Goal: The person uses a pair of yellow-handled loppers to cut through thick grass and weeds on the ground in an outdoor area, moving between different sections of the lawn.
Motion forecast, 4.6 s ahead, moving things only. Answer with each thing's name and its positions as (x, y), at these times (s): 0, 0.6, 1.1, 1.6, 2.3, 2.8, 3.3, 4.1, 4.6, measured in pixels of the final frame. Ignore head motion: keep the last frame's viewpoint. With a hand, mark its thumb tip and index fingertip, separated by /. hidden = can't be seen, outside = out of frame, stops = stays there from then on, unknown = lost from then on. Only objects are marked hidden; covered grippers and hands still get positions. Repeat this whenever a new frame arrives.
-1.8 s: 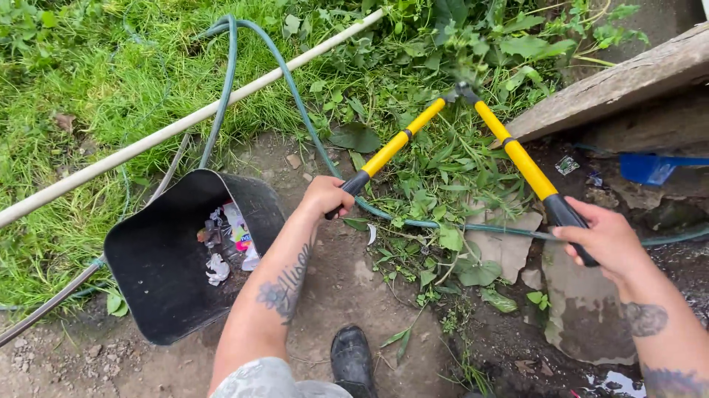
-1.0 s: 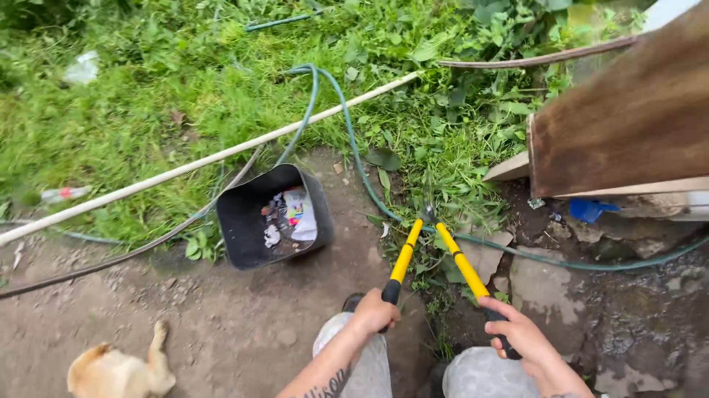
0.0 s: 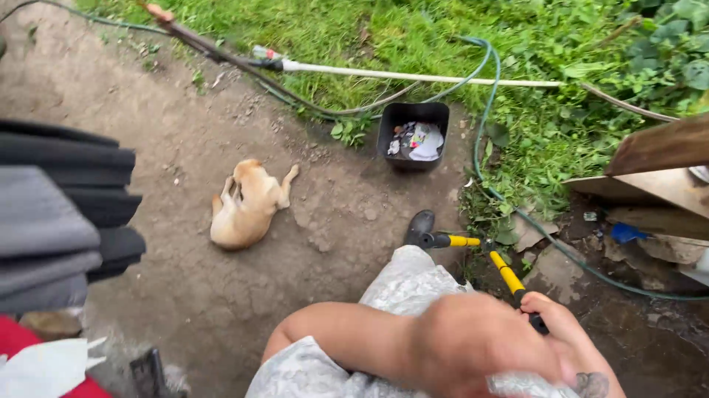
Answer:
yellow-handled loppers: (487, 245) (449, 318) (360, 313) (190, 344) (75, 271) outside outside outside outside
left hand: (522, 366)/(539, 342) outside outside outside (118, 331)/(123, 335) outside outside outside outside
right hand: (523, 304)/(524, 301) (489, 346)/(488, 342) (377, 331)/(375, 330) (213, 336)/(214, 338) (50, 294)/(50, 293) outside outside (34, 18)/(51, 20) outside

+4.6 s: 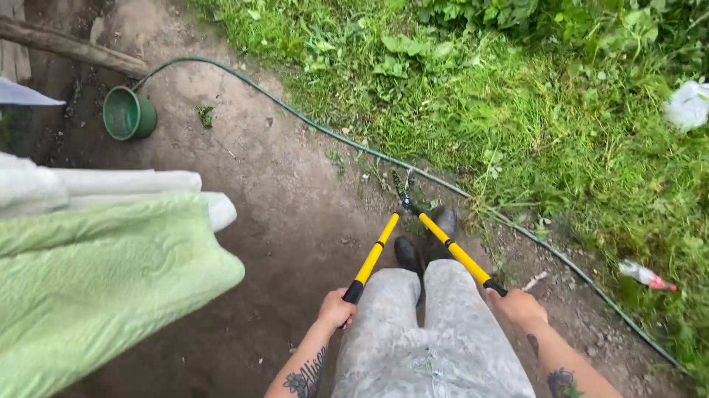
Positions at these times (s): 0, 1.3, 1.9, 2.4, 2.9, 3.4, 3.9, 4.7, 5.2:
yellow-handled loppers: (408, 206) (403, 100) (390, 125) (382, 96) (374, 112) (361, 106) (361, 96) (400, 104) (398, 115)
left hand: (356, 309)/(357, 297) (386, 171)/(382, 166) (329, 175)/(328, 172) (344, 152)/(341, 150) (329, 172)/(327, 170) (315, 169)/(315, 165) (348, 165)/(344, 160) (351, 162)/(349, 161) (363, 175)/(360, 171)
right hand: (488, 288)/(508, 297) (423, 172)/(429, 172) (475, 177)/(476, 165) (410, 155)/(414, 150) (445, 166)/(445, 156) (418, 164)/(417, 153) (398, 154)/(399, 145) (443, 165)/(446, 155) (429, 179)/(432, 173)

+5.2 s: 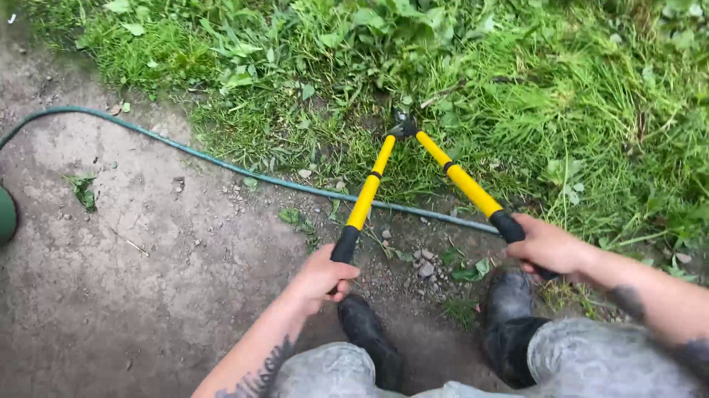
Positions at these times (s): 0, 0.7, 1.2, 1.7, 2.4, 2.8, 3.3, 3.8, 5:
yellow-handled loppers: (403, 125) (470, 165) (480, 166) (484, 178) (451, 93) (484, 145) (519, 131) (520, 115) (558, 172)
left hand: (356, 274)/(348, 264) (337, 286)/(338, 272) (487, 352)/(476, 354) (353, 350)/(352, 333) (415, 209)/(407, 200) (318, 246)/(326, 237) (351, 207)/(358, 199) (375, 201)/(376, 193) (386, 241)/(396, 230)
right hand: (503, 251)/(499, 231) (633, 326)/(617, 286) (599, 328)/(597, 306) (678, 391)/(654, 327) (486, 211)/(489, 189) (707, 315)/(672, 256) (702, 320)/(682, 270) (657, 286)/(644, 244) (678, 373)/(679, 333)

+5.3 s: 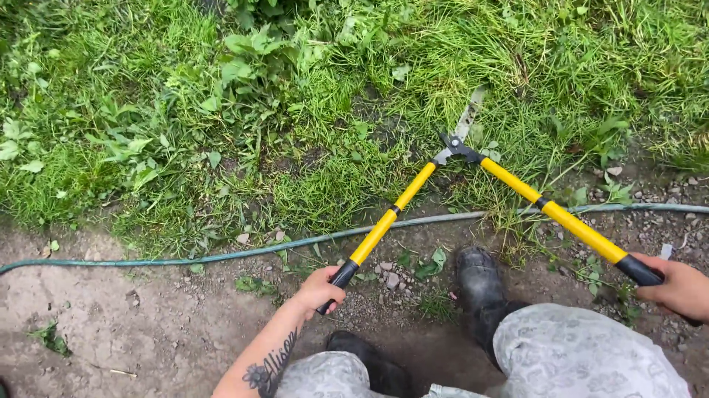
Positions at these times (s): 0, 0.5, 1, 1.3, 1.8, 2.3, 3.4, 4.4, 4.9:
yellow-handled loppers: (455, 146) (457, 123) (465, 92) (495, 107) (546, 132) (558, 98) (466, 153) (402, 111) outside
left hand: (342, 298)/(350, 280) (314, 258)/(321, 245) (420, 258)/(411, 242) (393, 290)/(393, 263) (367, 224)/(373, 213) (450, 255)/(443, 233) (383, 340)/(384, 315) outside outside
right hand: (634, 295)/(626, 257) (666, 268)/(646, 228) (499, 260)/(509, 250) (577, 301)/(578, 288) (680, 313)/(677, 275) (541, 269)/(550, 256) (571, 318)/(564, 268) outside outside

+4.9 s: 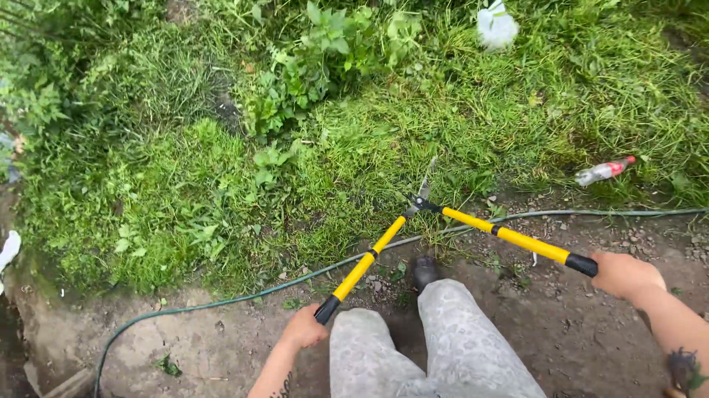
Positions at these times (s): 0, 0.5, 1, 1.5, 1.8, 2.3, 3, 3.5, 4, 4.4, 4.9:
yellow-handled loppers: (420, 203) (425, 106) (439, 56) (440, 62) (444, 61) (436, 84) (361, 80) (348, 82) (348, 81) (342, 93) (319, 82)
left hand: (324, 336)/(327, 317) (349, 203)/(348, 200) (375, 102)/(375, 91) (397, 126)/(386, 114) (412, 127)/(401, 128) (408, 160)/(404, 159) (321, 161)/(320, 159) (359, 151)/(353, 149) (383, 142)/(379, 145) (331, 171)/(329, 169) (345, 140)/(342, 143)
right hand: (589, 281)/(591, 268) (527, 164)/(541, 155) (500, 116)/(511, 121) (461, 131)/(467, 140) (486, 121)/(490, 124) (461, 161)/(465, 160) (458, 98)/(454, 97) (411, 114)/(413, 111) (410, 114)/(412, 109) (443, 100)/(438, 97) (375, 117)/(376, 115)

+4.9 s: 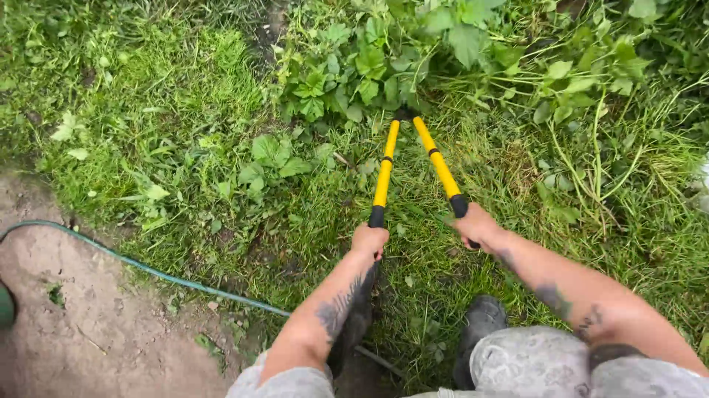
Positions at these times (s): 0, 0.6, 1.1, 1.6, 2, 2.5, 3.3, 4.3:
yellow-handled loppers: (404, 113) (438, 159) (437, 106) (453, 131) (369, 126) (360, 188) (363, 163) (327, 129)
left hand: (386, 236)/(379, 233) (299, 280)/(303, 266) (355, 205)/(351, 203) (426, 278)/(419, 272) (354, 323)/(343, 312) (232, 318)/(230, 315) (364, 298)/(357, 298) (329, 249)/(328, 256)
right hand: (456, 231)/(459, 222) (627, 309)/(613, 275) (510, 225)/(514, 215) (523, 276)/(531, 262) (467, 299)/(467, 268) (574, 269)/(551, 231) (451, 287)/(458, 273) (417, 217)/(426, 210)

